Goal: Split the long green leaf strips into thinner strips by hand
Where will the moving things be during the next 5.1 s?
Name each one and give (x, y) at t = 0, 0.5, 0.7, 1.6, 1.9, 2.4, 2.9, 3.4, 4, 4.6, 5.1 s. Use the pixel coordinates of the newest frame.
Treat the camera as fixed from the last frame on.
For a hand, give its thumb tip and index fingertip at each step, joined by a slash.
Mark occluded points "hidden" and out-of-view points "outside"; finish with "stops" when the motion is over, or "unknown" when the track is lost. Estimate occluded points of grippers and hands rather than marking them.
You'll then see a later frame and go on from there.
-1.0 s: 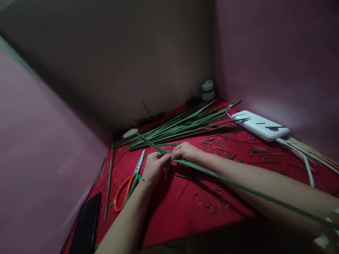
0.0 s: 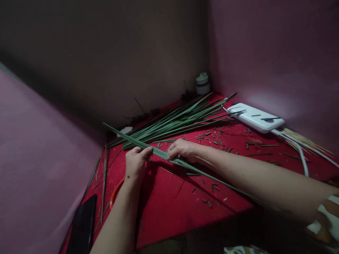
long green leaf strip: (179, 162) (170, 159) (168, 159) (172, 163) (172, 162) (193, 165) (215, 160) (234, 175) (243, 172) (244, 172) (237, 167)
left hand: (153, 147)/(151, 151) (144, 145)/(140, 150) (141, 145)/(137, 150) (130, 146)/(123, 151) (133, 145)/(128, 150) (148, 145)/(145, 149) (155, 147)/(149, 150) (162, 148)/(157, 152) (164, 149)/(161, 155) (164, 150)/(163, 156) (135, 168)/(131, 170)
right hand: (168, 160)/(171, 158) (167, 160)/(172, 159) (166, 162)/(173, 160) (174, 167)/(177, 162) (170, 166)/(175, 161) (167, 154)/(166, 155) (167, 153)/(171, 154) (167, 156)/(170, 156) (167, 156)/(170, 156) (168, 155)/(169, 156) (170, 151)/(169, 154)

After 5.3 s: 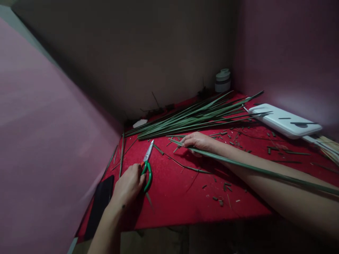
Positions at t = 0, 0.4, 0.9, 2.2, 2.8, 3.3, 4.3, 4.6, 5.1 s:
long green leaf strip: (252, 169) (252, 171) (248, 184) (240, 211) (279, 196) (216, 116) (199, 124) (202, 126) (189, 133)
scissors with orange and green handles: (145, 167) (131, 181) (143, 213) hidden (143, 166) (139, 170) stops
left hand: (145, 173)/(142, 174) (141, 189)/(136, 182) (151, 198)/(154, 200) unknown
right hand: (182, 146)/(180, 148) (179, 145)/(176, 147) (175, 159)/(174, 158) (166, 185)/(167, 188) (181, 151)/(184, 151) unknown

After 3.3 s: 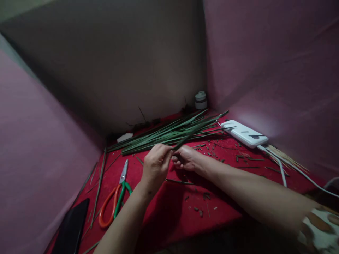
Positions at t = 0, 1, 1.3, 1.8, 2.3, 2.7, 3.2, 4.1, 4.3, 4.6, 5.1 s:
long green leaf strip: (193, 131) (180, 138) (183, 140) (172, 147) (176, 145) (180, 143) (178, 144) (173, 126) (168, 132) (163, 122) (169, 131)
left hand: (173, 152)/(176, 153) (182, 163)/(177, 169) (184, 165)/(178, 172) (175, 155)/(175, 158) (182, 162)/(181, 162) (186, 168)/(183, 168) (183, 164)/(179, 168) (179, 162)/(174, 165) (177, 160)/(171, 164) (175, 158)/(170, 162) (179, 162)/(181, 160)

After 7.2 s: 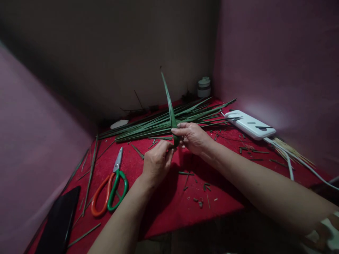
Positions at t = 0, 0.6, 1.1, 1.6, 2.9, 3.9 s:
long green leaf strip: (173, 119) (174, 113) (177, 112) (176, 114) (182, 107) (140, 116)
left hand: (174, 149)/(175, 151) (171, 146)/(171, 150) (170, 146)/(171, 149) (172, 147)/(174, 149) (172, 151)/(172, 154) (162, 140)/(161, 139)
right hand: (171, 131)/(178, 131) (170, 131)/(176, 132) (171, 130)/(175, 131) (172, 128)/(178, 129) (172, 128)/(178, 129) (164, 155)/(166, 156)

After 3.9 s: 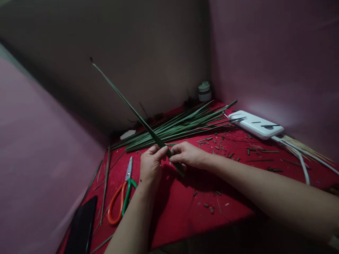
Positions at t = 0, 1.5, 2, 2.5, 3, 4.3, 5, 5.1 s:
long green leaf strip: (146, 126) (145, 134) (139, 137) (147, 135) (127, 140) (152, 135) (151, 147) (150, 149)
thin leaf fiber: hidden (166, 172) (166, 172) (166, 172) (166, 172) (174, 174) (178, 145) (179, 147)
left hand: (168, 147)/(167, 146) (164, 144)/(164, 144) (151, 141)/(151, 143) (165, 144)/(165, 144) (150, 141)/(146, 144) (169, 172)/(170, 174) (175, 149)/(178, 144) (175, 149)/(179, 141)
right hand: (171, 161)/(173, 162) (172, 153)/(173, 158) (170, 158)/(171, 160) (170, 152)/(173, 157) (173, 152)/(173, 154) (179, 138)/(181, 140) (184, 146)/(183, 147) (184, 146)/(182, 146)

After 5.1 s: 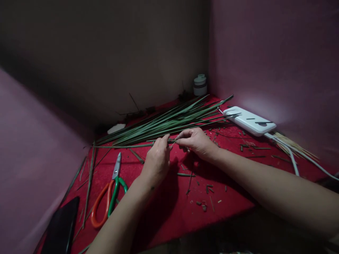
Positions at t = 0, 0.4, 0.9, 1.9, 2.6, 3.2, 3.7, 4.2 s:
long green leaf strip: (140, 146) (140, 156) (140, 160) (140, 156) (141, 155) (150, 143) (140, 158) (135, 164)
thin leaf fiber: (173, 145) (177, 136) (179, 135) (177, 136) (178, 137) (182, 130) (184, 129) (186, 126)
left hand: (168, 146)/(173, 138) (166, 146)/(171, 142) (170, 146)/(173, 145) (170, 147)/(171, 149) (174, 145)/(171, 148) (175, 140)/(175, 144) (171, 138)/(172, 139) (169, 139)/(171, 140)
right hand: (177, 142)/(176, 143) (176, 140)/(173, 141) (175, 137)/(178, 138) (175, 141)/(177, 140) (177, 141)/(174, 142) (178, 136)/(178, 138) stops

